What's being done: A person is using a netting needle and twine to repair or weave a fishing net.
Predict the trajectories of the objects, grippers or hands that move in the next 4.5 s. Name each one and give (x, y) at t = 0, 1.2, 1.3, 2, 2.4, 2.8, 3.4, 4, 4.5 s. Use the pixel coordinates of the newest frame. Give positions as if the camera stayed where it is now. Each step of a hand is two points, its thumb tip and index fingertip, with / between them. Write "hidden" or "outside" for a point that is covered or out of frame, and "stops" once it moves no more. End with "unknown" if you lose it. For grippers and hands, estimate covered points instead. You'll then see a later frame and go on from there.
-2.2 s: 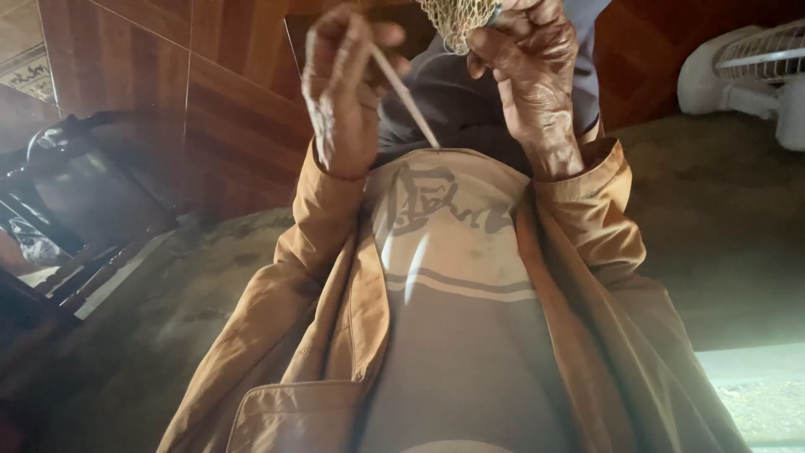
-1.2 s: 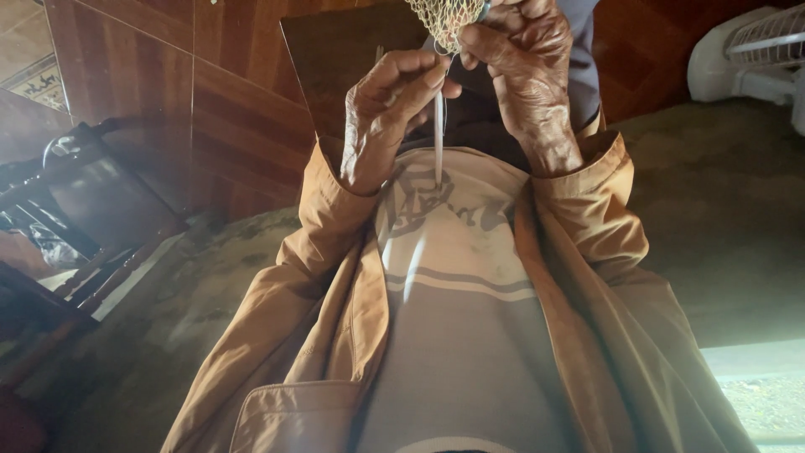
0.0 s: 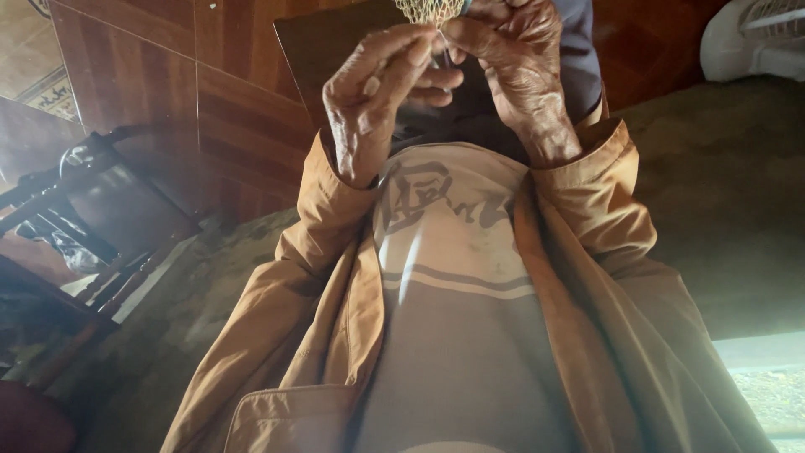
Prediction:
netting needle: (439, 48) (351, 88) (362, 90) hidden hidden hidden hidden hidden hidden
left hand: (384, 112)/(414, 26) (313, 48)/(350, 40) (337, 46)/(351, 31) (429, 98)/(438, 86) (445, 131)/(450, 118) (448, 145)/(457, 134) (459, 166)/(474, 161) (467, 187)/(485, 175) (446, 132)/(451, 122)
right hand: (442, 25)/(459, 11) (447, 25)/(483, 21) (447, 25)/(477, 17) (449, 24)/outside (448, 25)/(474, 7) (449, 22)/(477, 23) (453, 17)/(470, 13) (452, 19)/(474, 14) (464, 3)/outside

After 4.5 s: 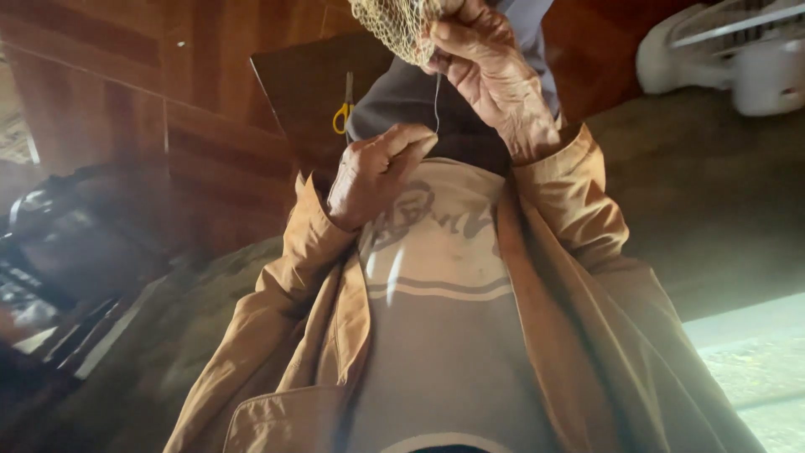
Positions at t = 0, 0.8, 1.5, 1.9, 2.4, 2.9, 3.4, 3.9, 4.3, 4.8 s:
beige fishing net: (400, 25) outside outside outside outside outside outside (370, 3) stops
left hand: (426, 147)/(430, 137) (396, 138)/(399, 130) (417, 151)/(417, 137) (418, 126)/(420, 119) (437, 119)/(439, 117) (439, 103)/(423, 125) (358, 59)/(378, 68) (355, 73)/(362, 68) (354, 66)/(369, 75) (335, 44)/(370, 52)
right hand: (434, 30)/(439, 22) (398, 9)/outside outside outside outside outside (451, 14)/(443, 0) (450, 31)/(427, 8) (463, 15)/outside (463, 8)/outside

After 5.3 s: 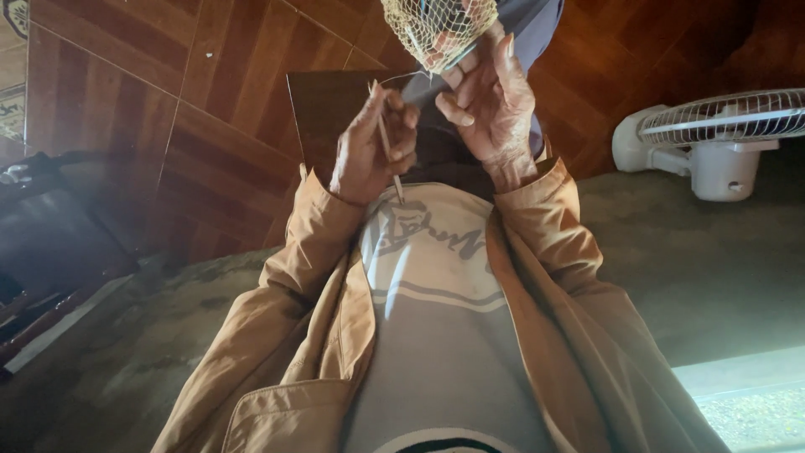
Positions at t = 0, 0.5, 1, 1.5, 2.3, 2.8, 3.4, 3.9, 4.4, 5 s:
netting needle: (386, 142) (372, 129) (331, 81) (292, 162) (397, 65) (421, 63) (427, 64) (432, 62) (455, 94) (480, 130)
left hand: (378, 89)/(400, 110) (356, 94)/(392, 125) (326, 82)/(358, 81) (299, 157)/(311, 155) (396, 79)/(403, 64) (392, 53)/(420, 50) (411, 61)/(426, 53) (428, 61)/(432, 42) (459, 76)/(475, 50) (552, 196)/(567, 204)
right hand: (505, 41)/(472, 11) (500, 43)/(479, 32) (497, 44)/(471, 18) (496, 45)/(467, 14) (461, 52)/(464, 32) (457, 56)/(456, 35) (455, 57)/(453, 37) (451, 58)/(451, 36) (461, 67)/(446, 38) (437, 52)/(455, 50)

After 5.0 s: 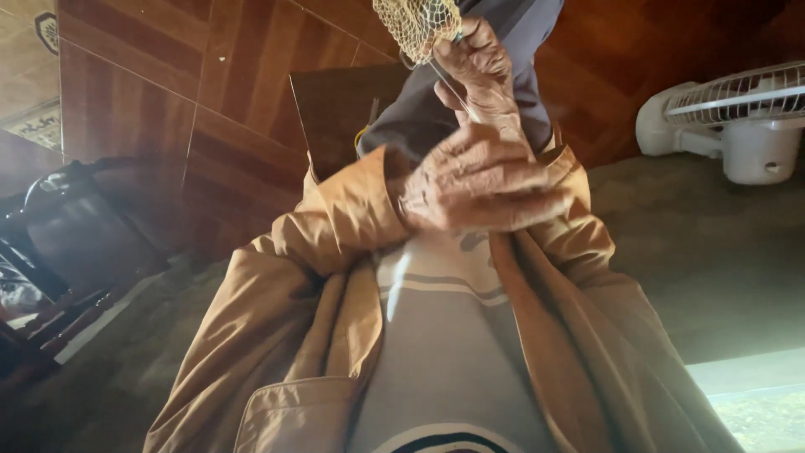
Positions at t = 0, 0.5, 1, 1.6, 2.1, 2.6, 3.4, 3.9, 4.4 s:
netting needle: (475, 120) (405, 128) (415, 134) (428, 131) (417, 124) (427, 119) (374, 106) (328, 108) hidden
left hand: (554, 186)/(567, 194) (388, 103)/(402, 83) (413, 105)/(419, 98) (430, 104)/(440, 96) (417, 92)/(421, 81) (428, 93)/(413, 49) (335, 150)/(351, 144) (340, 128)/(315, 78) (424, 126)/(426, 110)

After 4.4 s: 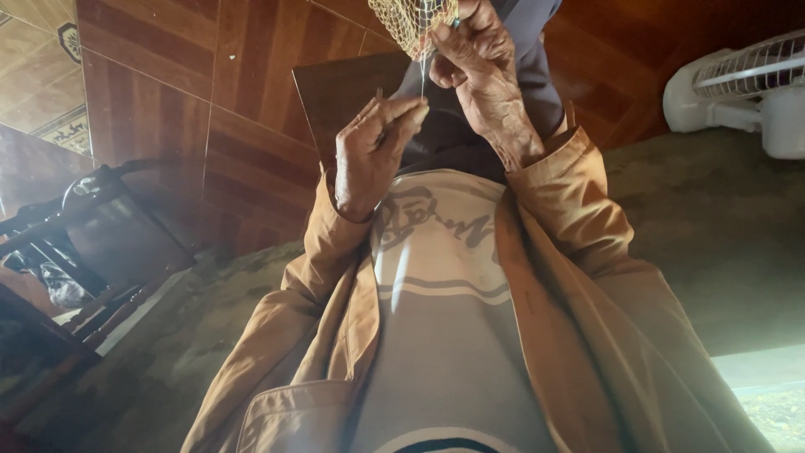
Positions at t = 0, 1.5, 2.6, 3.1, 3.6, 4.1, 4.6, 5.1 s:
small teal mesh gauge stick: (454, 23) hidden (431, 53) (431, 54) hidden hidden hidden hidden
left hand: (421, 118)/(422, 101) (456, 155)/(465, 145) (388, 102)/(389, 80) (385, 97)/(392, 73) (381, 87)/(390, 66) (385, 87)/(387, 67) (399, 86)/(401, 65) (395, 83)/(401, 64)

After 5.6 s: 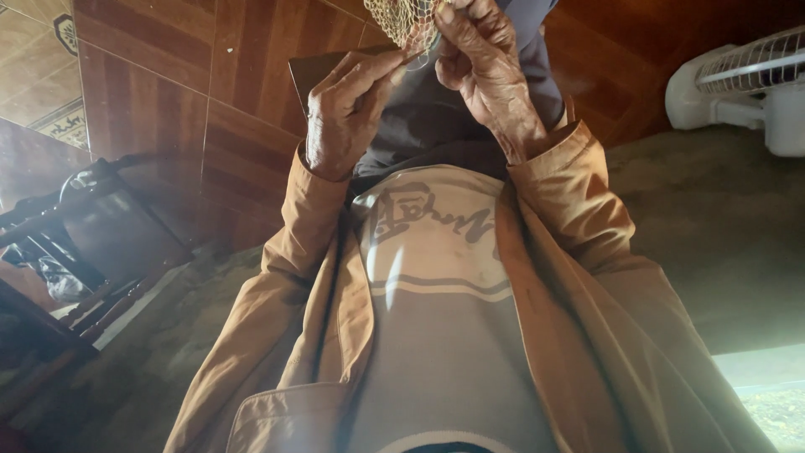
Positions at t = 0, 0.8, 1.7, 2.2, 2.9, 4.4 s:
right hand: (439, 14)/(445, 16) (439, 17)/(452, 18) (438, 17)/(447, 21) (439, 16)/(454, 33) (438, 18)/(443, 25) (440, 29)/(453, 30)

